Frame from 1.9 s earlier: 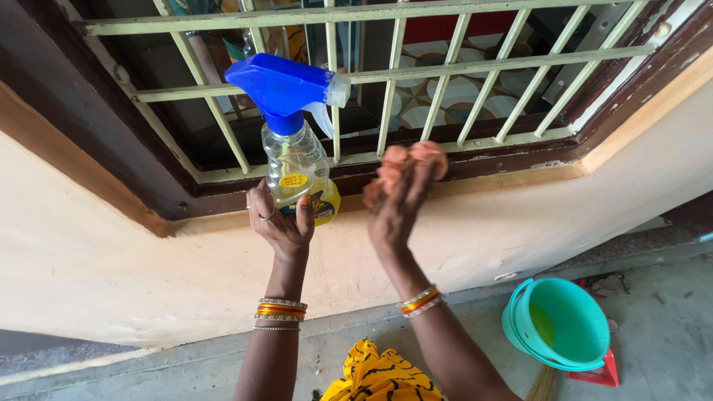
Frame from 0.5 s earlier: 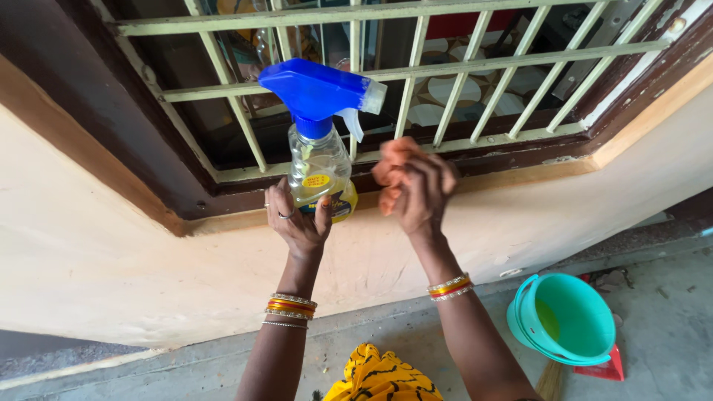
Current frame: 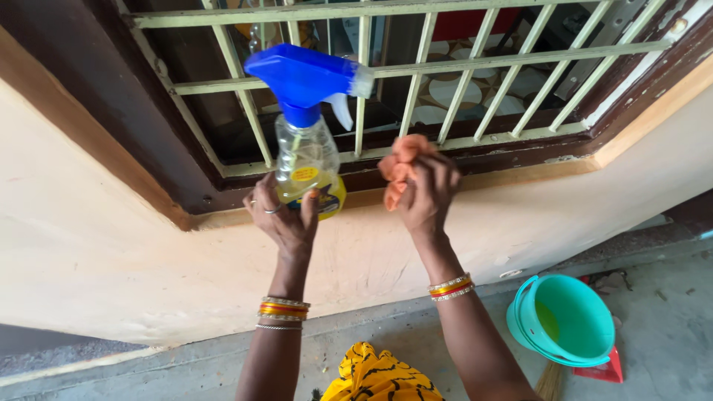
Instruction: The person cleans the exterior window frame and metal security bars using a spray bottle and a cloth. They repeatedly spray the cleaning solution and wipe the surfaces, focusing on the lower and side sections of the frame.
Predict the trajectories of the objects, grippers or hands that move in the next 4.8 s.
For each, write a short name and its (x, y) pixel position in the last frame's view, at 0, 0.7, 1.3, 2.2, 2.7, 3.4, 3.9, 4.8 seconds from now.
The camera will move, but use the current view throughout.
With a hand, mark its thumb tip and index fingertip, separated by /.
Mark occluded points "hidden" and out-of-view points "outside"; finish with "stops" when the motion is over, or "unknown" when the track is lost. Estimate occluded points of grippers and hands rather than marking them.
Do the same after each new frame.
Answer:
clear spray bottle with blue trigger: (306, 141) (274, 149) (277, 148) (275, 152) (276, 148) (234, 144) (211, 165) (192, 177)
orange cloth: (407, 167) (395, 169) (367, 168) (377, 176) (367, 182) (321, 176) (317, 181) (280, 183)
left hand: (311, 186)/(276, 172) (285, 194)/(252, 174) (287, 195)/(246, 178) (288, 199)/(250, 178) (291, 198)/(255, 176) (256, 196)/(223, 178) (231, 213)/(182, 191) (229, 212)/(168, 184)
right hand: (412, 173)/(410, 160) (399, 169)/(409, 153) (353, 177)/(365, 170) (366, 182)/(376, 165) (355, 192)/(369, 166) (313, 198)/(322, 174) (310, 192)/(315, 174) (277, 207)/(272, 185)

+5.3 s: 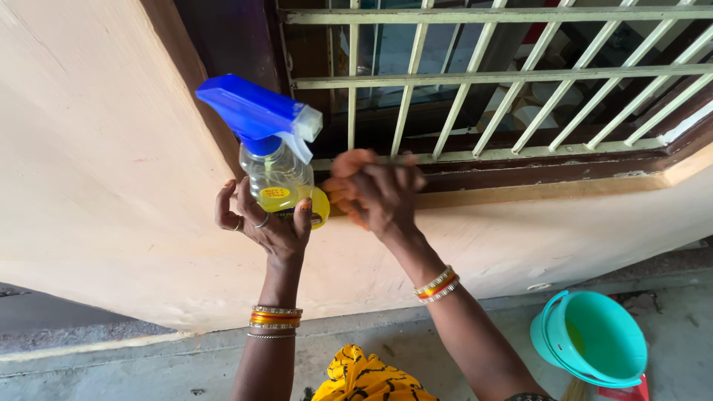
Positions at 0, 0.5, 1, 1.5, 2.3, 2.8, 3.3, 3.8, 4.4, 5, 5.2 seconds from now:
clear spray bottle with blue trigger: (273, 164) (266, 147) (281, 147) (269, 142) (295, 140) (293, 137) (291, 137) (287, 138) (290, 140) (295, 135) (295, 135)
orange cloth: (353, 182) (318, 138) (322, 139) (339, 169) (346, 95) (340, 107) (343, 132) (353, 133) (345, 116) (340, 115) (343, 120)
left hand: (310, 198)/(248, 176) (308, 186)/(246, 165) (315, 189)/(259, 165) (315, 182)/(243, 161) (319, 189)/(266, 155) stops
right hand: (345, 193)/(350, 175) (308, 127)/(325, 98) (308, 126)/(311, 102) (351, 158)/(362, 139) (335, 89)/(344, 78) (336, 76)/(330, 76) (329, 129)/(344, 117) (364, 155)/(379, 119) (336, 114)/(340, 93) (335, 112)/(337, 100) (333, 91)/(328, 97)

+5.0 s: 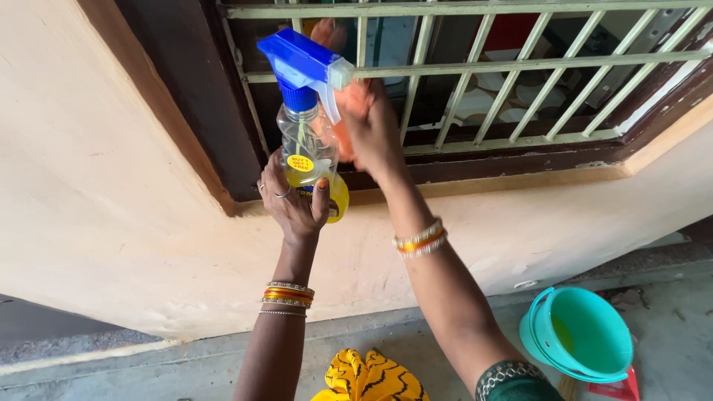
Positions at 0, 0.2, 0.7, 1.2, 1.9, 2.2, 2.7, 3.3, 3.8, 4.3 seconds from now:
clear spray bottle with blue trigger: (306, 129) (307, 128) (304, 133) (306, 129) (300, 128) (298, 132) (322, 123) (364, 107) (360, 120) (350, 128)
orange cloth: (349, 111) (352, 116) (346, 127) (354, 135) (361, 167) (416, 113) (381, 128) (391, 124) (397, 132) (453, 117)
left hand: (326, 178)/(277, 148) (326, 177)/(280, 147) (324, 180)/(278, 148) (325, 179)/(280, 147) (322, 179)/(278, 146) (322, 180)/(274, 150) (343, 170)/(299, 146) (376, 151)/(338, 128) (371, 162)/(335, 136) (365, 168)/(327, 142)
right hand: (344, 108)/(345, 98) (343, 88)/(337, 95) (334, 133)/(347, 115) (331, 119)/(332, 115) (354, 177)/(363, 141) (415, 104)/(434, 85) (371, 111)/(373, 114) (381, 101)/(375, 114) (382, 130)/(390, 124) (450, 110)/(477, 84)

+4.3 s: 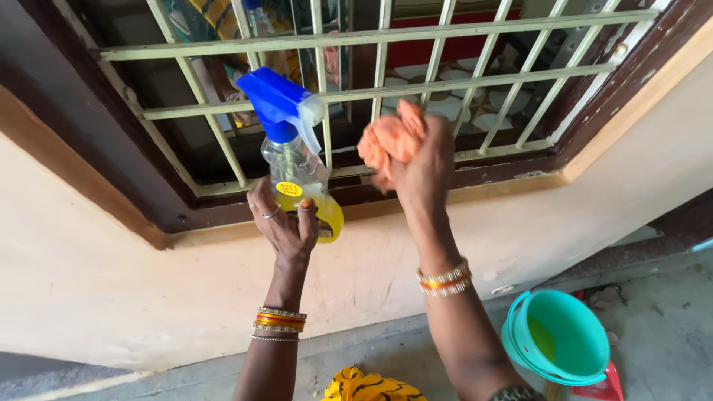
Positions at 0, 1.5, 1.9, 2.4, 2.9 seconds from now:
clear spray bottle with blue trigger: (292, 158) (307, 156) (303, 159) (302, 159) (310, 154)
orange cloth: (392, 141) (348, 147) (356, 170) (446, 140) (394, 143)
left hand: (310, 197)/(269, 174) (327, 194)/(286, 174) (328, 197)/(288, 174) (325, 195)/(288, 177) (332, 191)/(293, 173)
right hand: (389, 135)/(410, 109) (340, 129)/(337, 122) (354, 176)/(371, 135) (447, 141)/(469, 124) (391, 123)/(409, 101)

